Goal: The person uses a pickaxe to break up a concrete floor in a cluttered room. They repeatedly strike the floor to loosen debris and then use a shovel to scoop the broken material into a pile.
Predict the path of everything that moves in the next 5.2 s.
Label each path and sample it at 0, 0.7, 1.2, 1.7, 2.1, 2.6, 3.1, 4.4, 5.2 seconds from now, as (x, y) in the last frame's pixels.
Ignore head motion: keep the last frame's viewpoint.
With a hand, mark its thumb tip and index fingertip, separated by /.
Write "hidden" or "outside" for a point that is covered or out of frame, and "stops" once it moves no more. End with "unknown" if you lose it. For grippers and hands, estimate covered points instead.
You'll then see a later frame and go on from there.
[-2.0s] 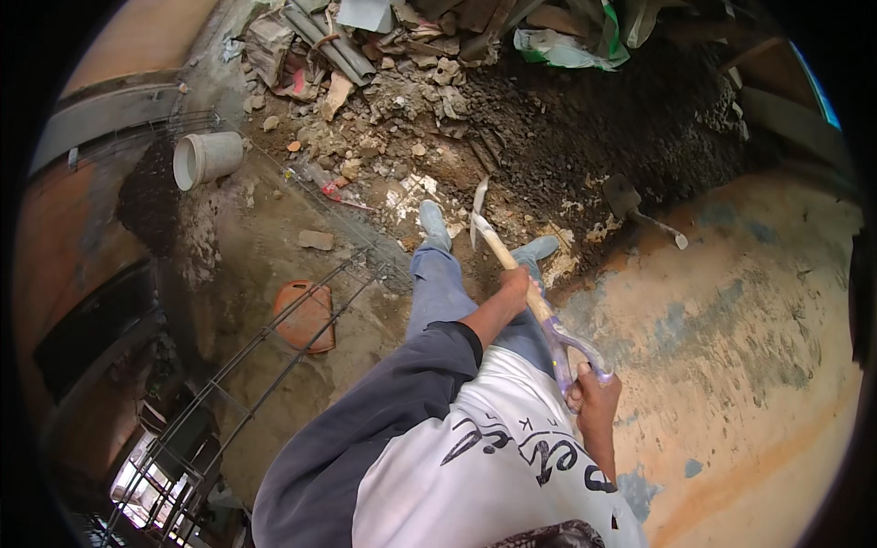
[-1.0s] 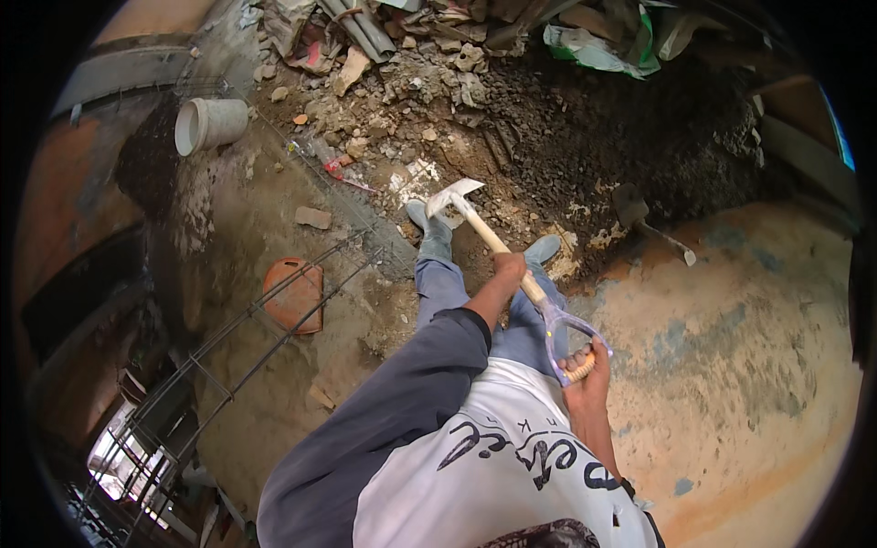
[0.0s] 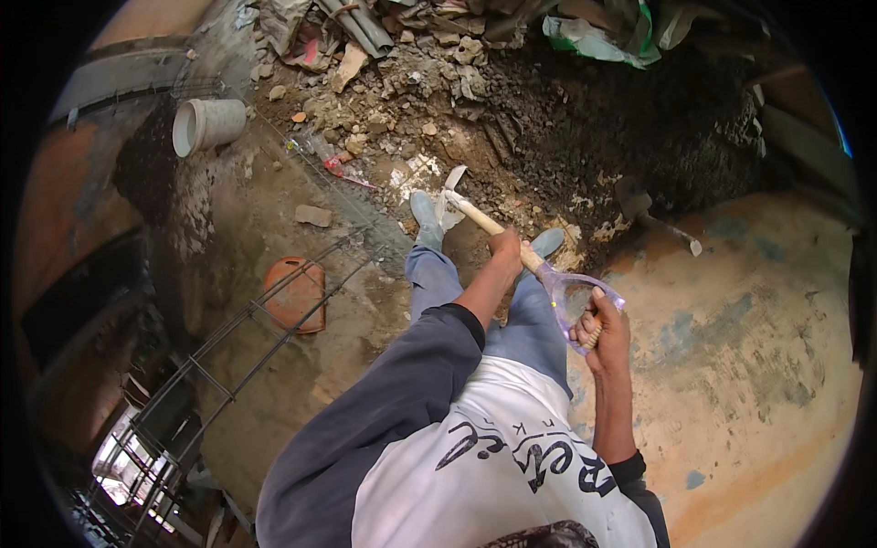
shovel with wooden shaft and purple D-handle: (495, 229) (497, 249) (526, 266) (517, 249) (564, 252) (519, 250) (518, 256) (554, 265) (597, 255)
left hand: (515, 227)/(513, 233) (521, 249)/(522, 256) (555, 274)/(553, 280) (541, 252)/(539, 255) (585, 261)/(584, 264) (538, 261)/(530, 257) (522, 243)/(517, 247) (352, 190)/(350, 191) (356, 157)/(356, 159)
right hand: (599, 290)/(592, 305) (584, 319)/(584, 327) (607, 361)/(605, 376) (596, 325)/(595, 334) (624, 360)/(622, 365) (502, 409)/(509, 401) (490, 427)/(499, 418) (614, 278)/(603, 302) (644, 278)/(631, 293)

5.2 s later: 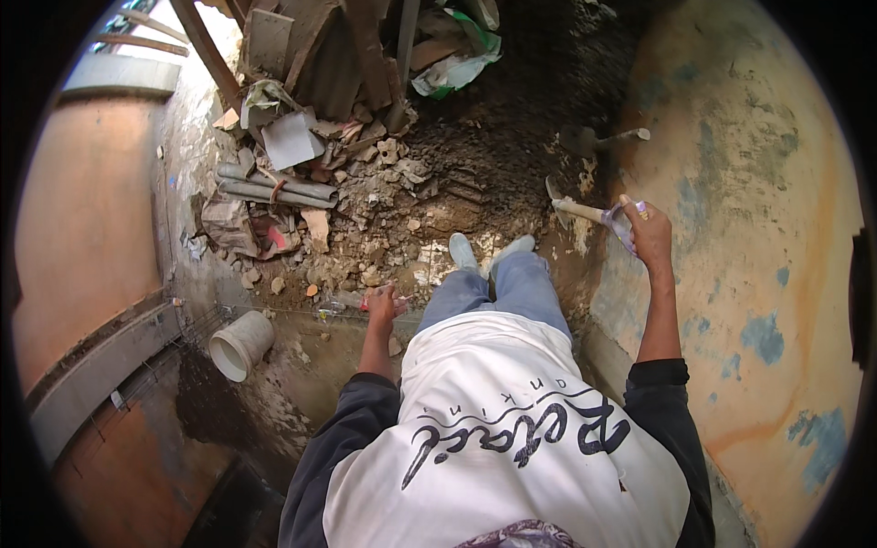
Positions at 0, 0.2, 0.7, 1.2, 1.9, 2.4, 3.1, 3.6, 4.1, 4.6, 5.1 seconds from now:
shovel with wooden shaft and purple D-handle: (591, 214) (590, 214) (598, 214) (608, 219) (643, 220) (668, 232) (672, 231) (662, 229) (655, 235) (619, 235) (625, 242)
left hand: (392, 285)/(393, 287) (388, 289)/(389, 292) (391, 284)/(392, 286) (403, 276)/(402, 277) (426, 270)/(425, 270) (436, 270)/(435, 265) (470, 321)/(464, 313) (480, 308)/(476, 305) (508, 267)/(505, 266) (605, 230)/(616, 250) (598, 221)/(592, 229)
right hand: (625, 199)/(629, 214) (627, 204)/(629, 221) (649, 204)/(651, 225) (654, 214)/(656, 232) (672, 205)/(671, 220) (683, 203)/(676, 212) (704, 206)/(699, 218) (700, 206)/(694, 216) (676, 218)/(672, 230) (632, 257)/(635, 255) (684, 339)/(688, 329)

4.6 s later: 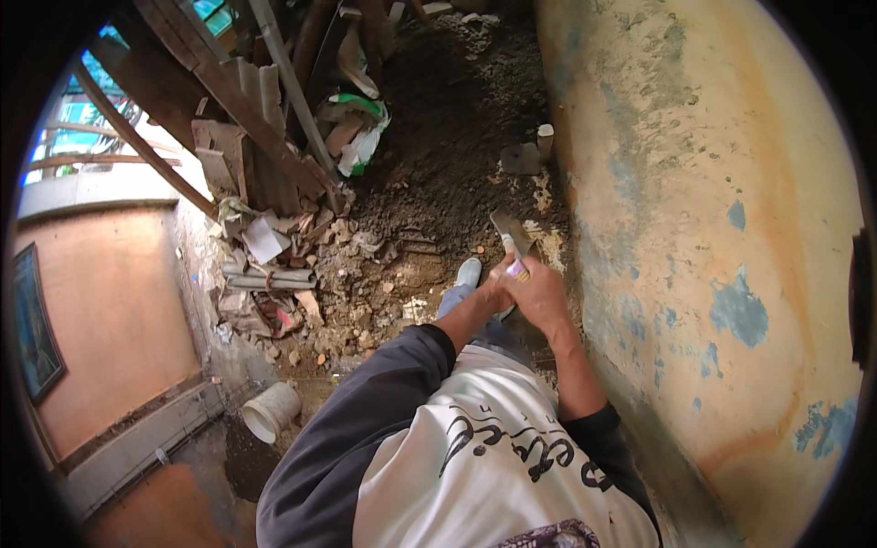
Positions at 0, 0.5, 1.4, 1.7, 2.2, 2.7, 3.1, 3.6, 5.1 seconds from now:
shovel with wooden shaft and purple D-handle: (513, 253) (505, 261) (468, 226) (467, 233) (452, 236) (478, 243) (432, 250) (444, 239) (469, 247)
left hand: (513, 251)/(534, 267) (508, 243)/(511, 253) (489, 233)/(486, 235) (491, 242)/(490, 246) (471, 248)/(473, 253) (501, 252)/(501, 253) (454, 250)/(454, 254) (464, 240)/(463, 244) (477, 262)/(477, 265)
right hand: (501, 277)/(520, 271) (526, 364)/(557, 346) (554, 290)/(548, 299) (538, 306)/(547, 309) (499, 295)/(513, 300) (527, 326)/(540, 327) (490, 336)/(515, 327) (459, 317)/(481, 322) (496, 321)/(499, 323)

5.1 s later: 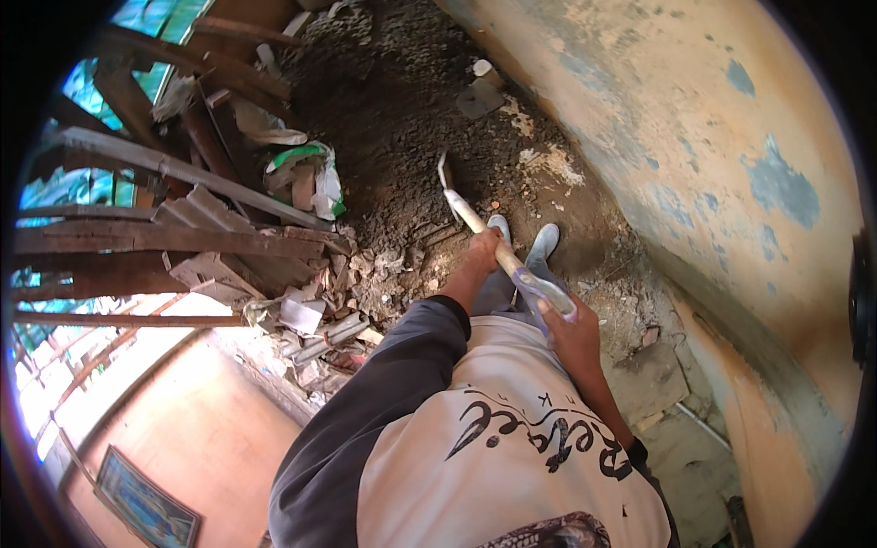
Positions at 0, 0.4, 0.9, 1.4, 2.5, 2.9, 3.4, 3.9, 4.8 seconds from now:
shovel with wooden shaft and purple D-handle: (482, 230) (488, 238) (449, 272) (442, 242) (425, 290) (427, 281) (451, 266) (477, 272) (534, 267)
left hand: (500, 231)/(501, 234) (511, 235)/(510, 242) (482, 258)/(485, 262) (477, 226)/(479, 231) (450, 263)/(456, 267) (455, 255)/(461, 259) (455, 259)/(455, 262) (453, 256)/(454, 265) (507, 235)/(506, 239)
right hand: (543, 306)/(548, 302) (601, 312)/(599, 306) (598, 306)/(596, 298) (578, 254)/(581, 269) (458, 346)/(486, 315) (470, 314)/(492, 301) (508, 384)/(516, 337) (532, 364)/(535, 317) (656, 335)/(638, 340)

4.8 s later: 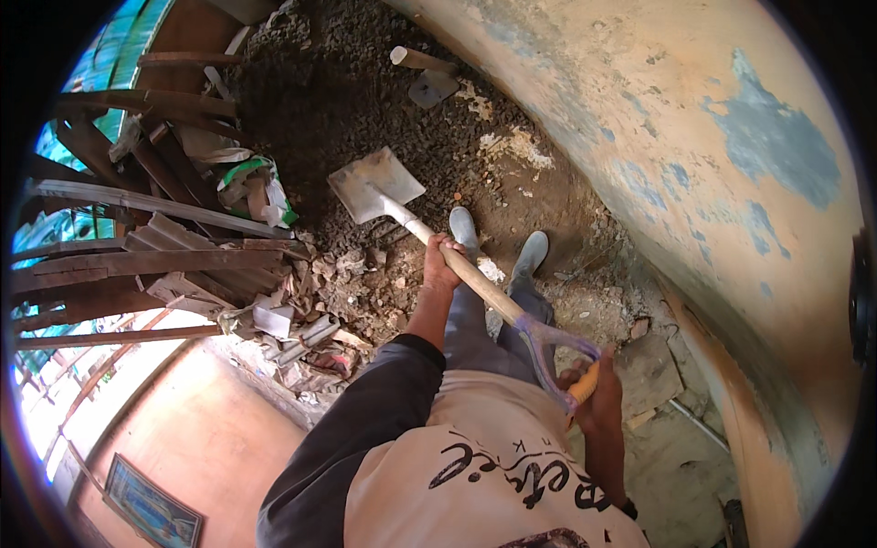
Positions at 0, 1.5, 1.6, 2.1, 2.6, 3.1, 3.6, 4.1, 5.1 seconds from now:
shovel with wooden shaft and purple D-handle: (463, 269) (546, 248) (545, 245) (544, 220) (515, 210) (515, 222) (473, 228) (440, 235) (342, 504)
left hand: (444, 232)/(443, 237) (563, 257)/(564, 261) (563, 255)/(564, 259) (563, 226)/(565, 229) (523, 208)/(523, 211) (527, 222)/(527, 225) (489, 224)/(486, 228) (457, 222)/(457, 227) (346, 486)/(349, 484)
right hand: (608, 348)/(588, 351) (650, 349)/(638, 346) (650, 346)/(638, 344) (664, 296)/(659, 318) (624, 271)/(618, 279) (638, 304)/(631, 317) (632, 314)/(621, 327) (652, 278)/(636, 290) (301, 508)/(314, 501)

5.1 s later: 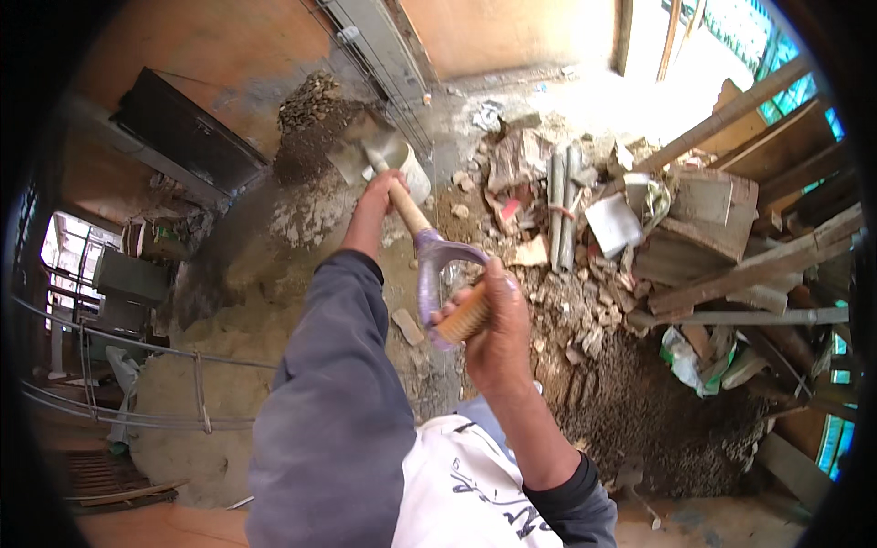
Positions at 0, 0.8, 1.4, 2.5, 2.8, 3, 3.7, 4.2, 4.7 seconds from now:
shovel with wooden shaft and purple D-handle: (406, 205) (514, 364) (535, 398) (512, 485) (543, 468) (553, 461) (538, 479) (494, 495) (485, 508)
left hand: (403, 173)/(404, 179) (523, 359)/(522, 366) (539, 361)/(532, 364) (507, 469)/(504, 467) (546, 444)/(543, 442) (556, 439)/(554, 436) (546, 455)/(544, 453) (486, 485)/(484, 481) (474, 497)/(473, 496)
right hand: (504, 274)/(488, 281) (608, 485)/(579, 486) (520, 530)/(504, 522) (400, 544)/(397, 534) (432, 527)/(431, 517) (439, 518)/(437, 507) (427, 526)/(425, 515) (380, 515)/(385, 506) (395, 533)/(400, 524)

